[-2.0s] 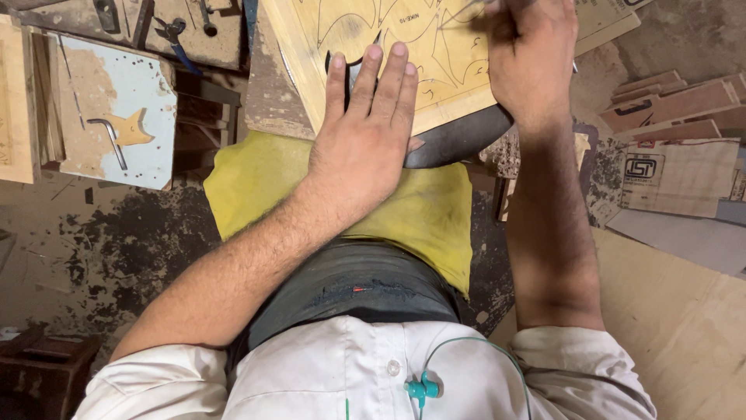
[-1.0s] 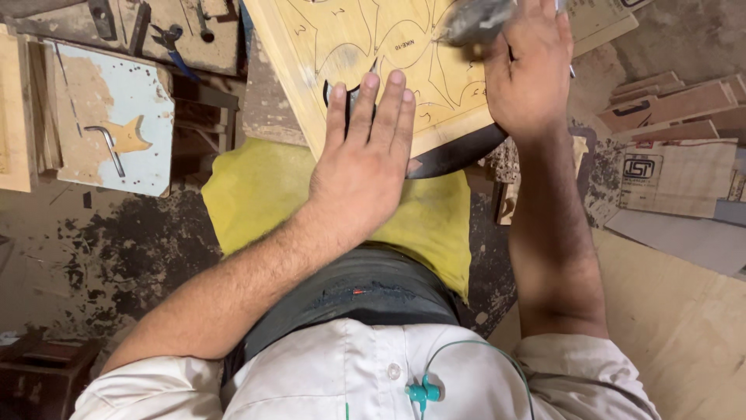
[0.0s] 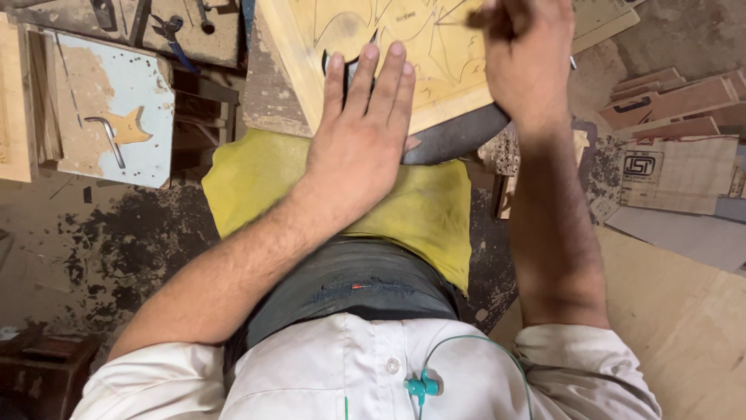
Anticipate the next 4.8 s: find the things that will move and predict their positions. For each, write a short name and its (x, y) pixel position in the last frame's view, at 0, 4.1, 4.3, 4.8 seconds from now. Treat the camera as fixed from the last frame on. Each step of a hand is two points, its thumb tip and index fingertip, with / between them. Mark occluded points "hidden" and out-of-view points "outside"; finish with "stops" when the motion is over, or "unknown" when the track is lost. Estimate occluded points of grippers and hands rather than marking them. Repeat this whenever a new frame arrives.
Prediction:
wooden board with traced pattern: (393, 26) (364, 35) (370, 34) (401, 47)
left hand: (412, 142)/(402, 70) (417, 135)/(393, 67) (410, 137)/(393, 66) (401, 134)/(391, 52)
right hand: (502, 13)/(498, 20) (501, 11)/(498, 12) (502, 14)/(498, 10) (497, 62)/(507, 14)

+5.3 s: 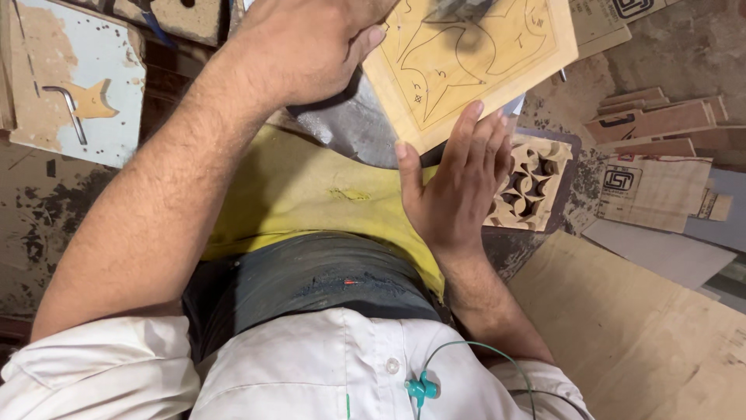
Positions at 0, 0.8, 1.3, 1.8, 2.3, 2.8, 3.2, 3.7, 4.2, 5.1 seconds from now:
wooden board with traced pattern: (449, 41) (436, 30) (429, 12) outside (421, 1) outside outside outside outside outside
left hand: (384, 35)/(392, 0) (376, 38)/outside (371, 31)/outside (379, 61)/outside (380, 77)/outside (385, 64)/outside (370, 48)/outside (360, 45)/outside (351, 84)/outside (278, 30)/outside
right hand: (403, 146)/(479, 104) (400, 148)/(476, 104) (403, 141)/(478, 95) (424, 130)/(491, 76) (437, 118)/(502, 55) (440, 104)/(505, 42) (541, 55)/(560, 24) (480, 79)/(511, 39) (497, 91)/(515, 68) (436, 99)/(464, 63)

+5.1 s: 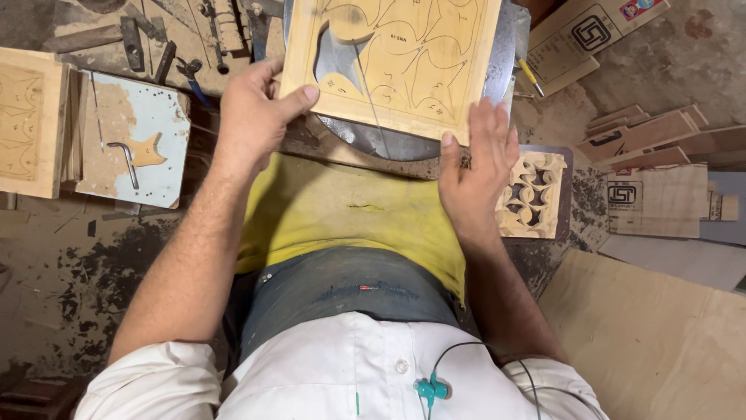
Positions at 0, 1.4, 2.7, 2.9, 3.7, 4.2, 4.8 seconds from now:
wooden board with traced pattern: (394, 41) outside outside stops
small metal blade clamp: hidden hidden hidden hidden hidden (238, 154) (131, 157)
left hand: (314, 90)/(301, 58) (42, 206)/(51, 201) (408, 88)/(414, 89) (406, 89)/(413, 91) (319, 111)/(320, 119) (252, 178)/(245, 166) (134, 178)/(123, 174)
right hand: (446, 137)/(468, 106) (414, 193)/(407, 187) (396, 102)/(390, 94) (392, 106)/(385, 101) (399, 130)/(396, 132) (300, 162)/(301, 153) (376, 181)/(379, 177)

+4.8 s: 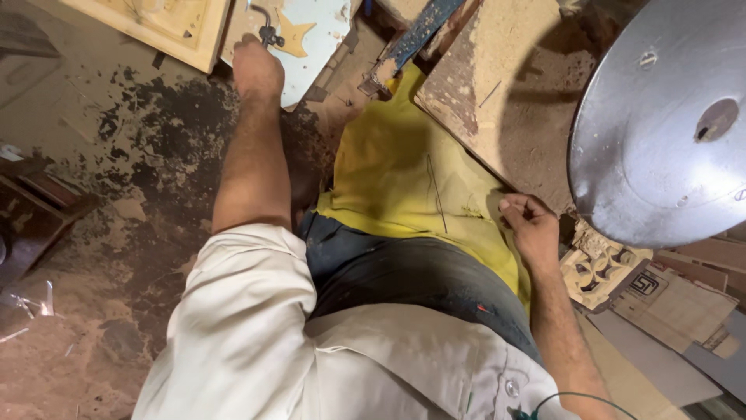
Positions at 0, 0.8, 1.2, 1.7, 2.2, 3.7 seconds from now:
metal Allen key: (266, 18) (517, 144) (547, 202) (579, 206) (596, 179) (691, 189)
small metal blade clamp: (270, 36) (491, 149) (567, 196) (612, 214) hidden (519, 224)
left hand: (262, 60)/(253, 49) (502, 190)/(501, 153) (558, 186)/(570, 195) (620, 206)/(602, 222) (583, 168)/(615, 194) (503, 228)/(490, 239)
right hand: (504, 205)/(505, 200) (550, 153)/(520, 156) (606, 245)/(574, 233) (634, 240)/(610, 248) (634, 185)/(643, 231) (544, 233)/(543, 218)

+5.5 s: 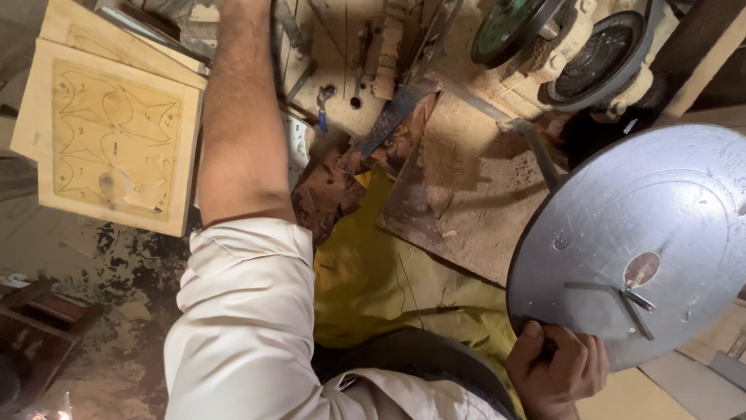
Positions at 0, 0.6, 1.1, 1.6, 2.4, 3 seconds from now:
small metal blade clamp: hidden hidden hidden (319, 152) outside (421, 364)
long thin saw blade: hidden hidden hidden hidden outside (543, 408)
right hand: (538, 318)/(551, 328) (542, 318)/(557, 329) (546, 331)/(563, 340) (546, 342)/(558, 355) outside outside

